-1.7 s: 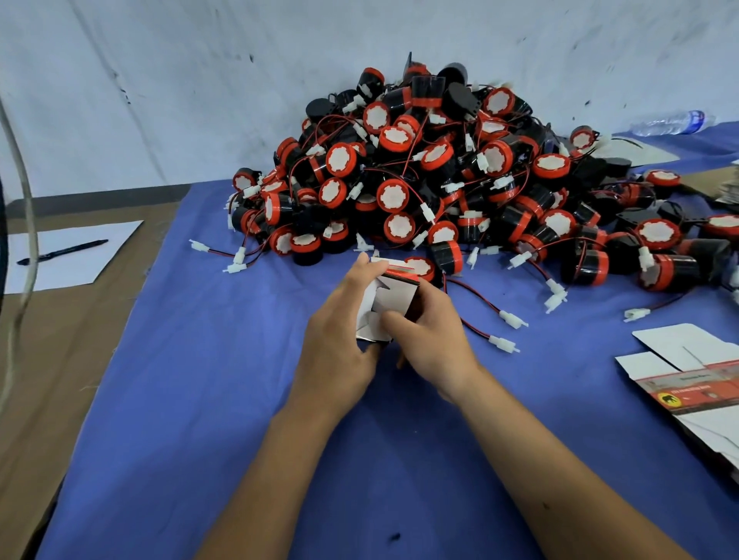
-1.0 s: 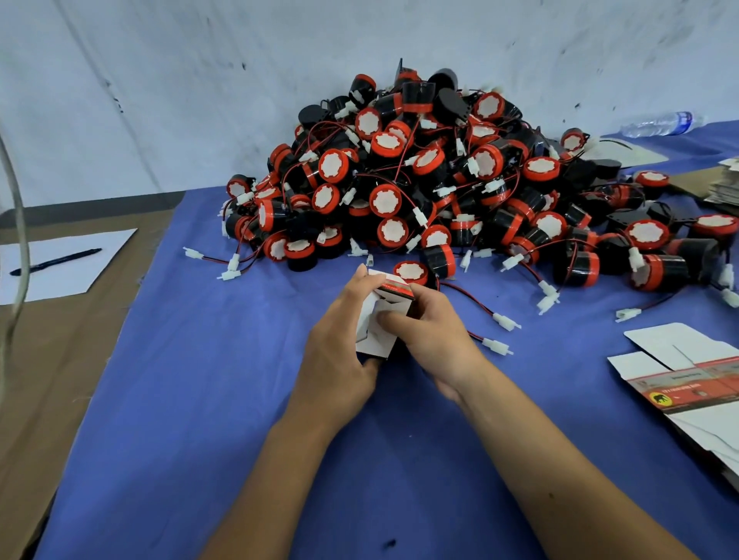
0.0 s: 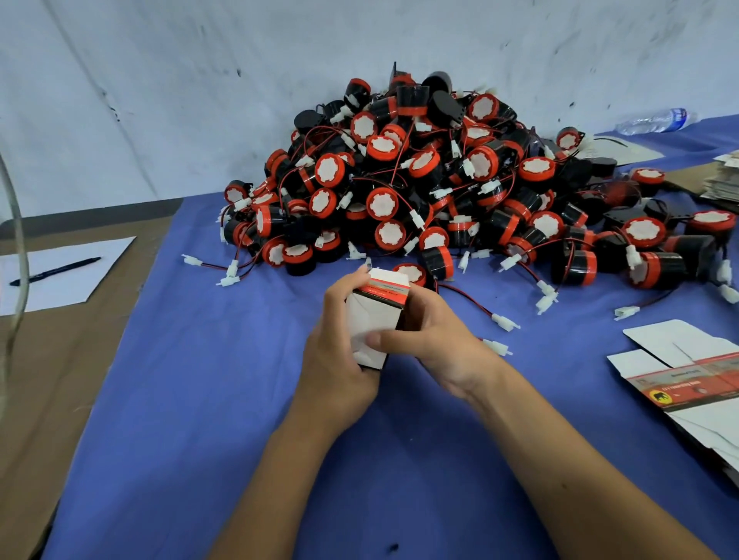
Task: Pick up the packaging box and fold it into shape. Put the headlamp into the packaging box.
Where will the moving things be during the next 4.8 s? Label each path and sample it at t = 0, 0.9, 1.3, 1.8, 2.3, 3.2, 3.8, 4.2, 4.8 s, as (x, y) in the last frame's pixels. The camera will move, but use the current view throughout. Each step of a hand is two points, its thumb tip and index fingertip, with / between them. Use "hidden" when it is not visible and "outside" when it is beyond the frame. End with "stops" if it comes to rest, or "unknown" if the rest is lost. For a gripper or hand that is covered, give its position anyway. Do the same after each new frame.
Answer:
red and white packaging box: (378, 318) (415, 319) (431, 313) (376, 324) (376, 323) (369, 344) (375, 325) (362, 318) (380, 337)
black and red headlamp with wire: (574, 267) (586, 260) (506, 276) (491, 283) (503, 254) (364, 309) (367, 330) hidden hidden
left hand: (376, 346)/(363, 274) (386, 318)/(379, 303) (403, 316)/(401, 305) (350, 328)/(346, 316) (365, 335)/(356, 310) (347, 310)/(362, 310) (373, 324)/(355, 308) (373, 339)/(363, 311) (367, 329)/(367, 312)
right hand: (368, 338)/(359, 294) (576, 286)/(591, 254) (495, 293)/(527, 266) (471, 291)/(482, 263) (545, 224)/(470, 252) (375, 337)/(375, 289) (419, 324)/(432, 307) (383, 313)/(371, 312) (381, 308)/(368, 305)

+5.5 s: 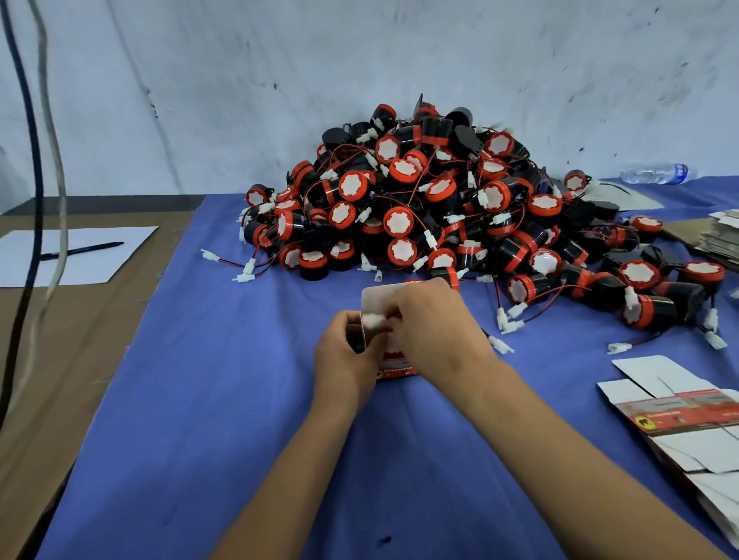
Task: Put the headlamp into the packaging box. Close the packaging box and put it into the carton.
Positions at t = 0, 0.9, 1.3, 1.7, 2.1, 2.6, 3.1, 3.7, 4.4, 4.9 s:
red and white packaging box: (379, 337) (376, 323) (392, 305) (386, 345) (381, 320) (383, 319) (387, 331) (383, 328) stops
left hand: (382, 330)/(375, 324) (383, 332)/(373, 324) (373, 336)/(372, 326) (384, 339)/(376, 327) (380, 338)/(375, 332) (376, 340)/(376, 326) (397, 349)/(381, 325) (402, 365)/(380, 327) (398, 367)/(380, 330) (392, 364)/(381, 320)
right hand: (405, 326)/(387, 330) (405, 326)/(395, 334) (364, 331)/(360, 331) (386, 315)/(388, 327) (392, 327)/(386, 336) (364, 326)/(363, 342) (378, 331)/(377, 336) (381, 333)/(380, 339) (385, 332)/(384, 344) (386, 349)/(388, 355)

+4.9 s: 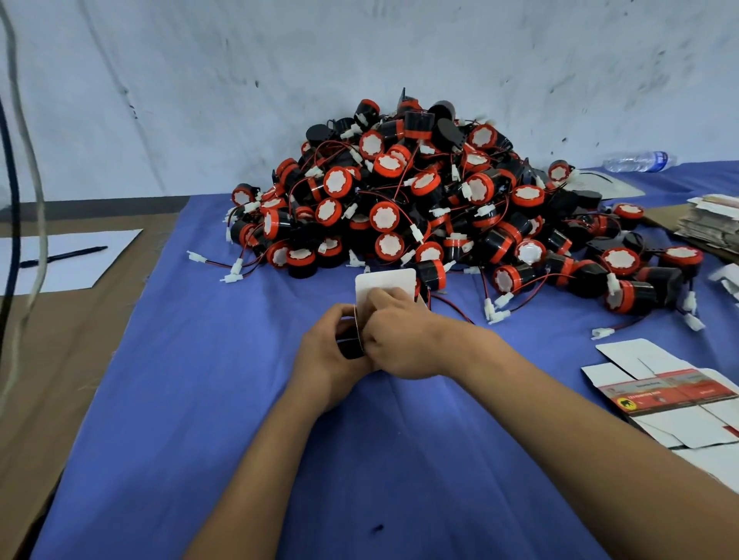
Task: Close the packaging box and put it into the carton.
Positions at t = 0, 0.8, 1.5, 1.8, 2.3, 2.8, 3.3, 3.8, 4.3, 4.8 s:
red and white packaging box: (369, 318) (384, 342) (381, 344) (380, 343) (383, 344) (375, 344) stops
left hand: (381, 358)/(369, 315) (367, 331)/(372, 314) (373, 358)/(374, 337) (369, 355)/(372, 334) (369, 353)/(372, 343) (371, 366)/(367, 319) (377, 362)/(362, 306) (380, 366)/(368, 324) (371, 355)/(368, 334) (361, 342)/(362, 330)
right hand: (374, 343)/(377, 349) (395, 326)/(381, 306) (386, 368)/(380, 327) (379, 360)/(379, 332) (382, 356)/(381, 330) (378, 337)/(370, 317) (372, 350)/(358, 316) (371, 346)/(369, 329) (391, 344)/(383, 331) (401, 341)/(392, 329)

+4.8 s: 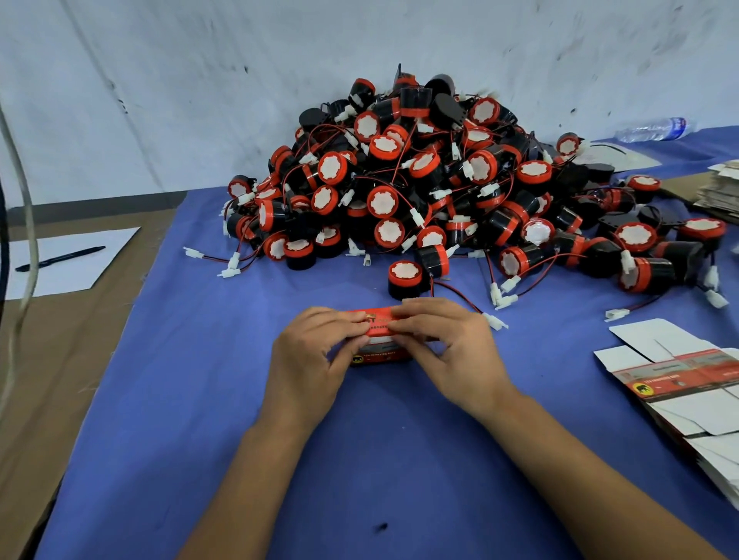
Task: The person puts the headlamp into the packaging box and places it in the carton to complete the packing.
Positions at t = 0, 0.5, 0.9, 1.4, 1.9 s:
red and white packaging box: (376, 336) (376, 333) (376, 332) (373, 331) outside
left hand: (361, 334)/(362, 321) (361, 347)/(358, 341) (365, 345)/(359, 342) (364, 342)/(356, 339) outside
right hand: (402, 331)/(393, 319) (400, 346)/(396, 332) (392, 345)/(380, 335) (382, 337)/(367, 312) outside

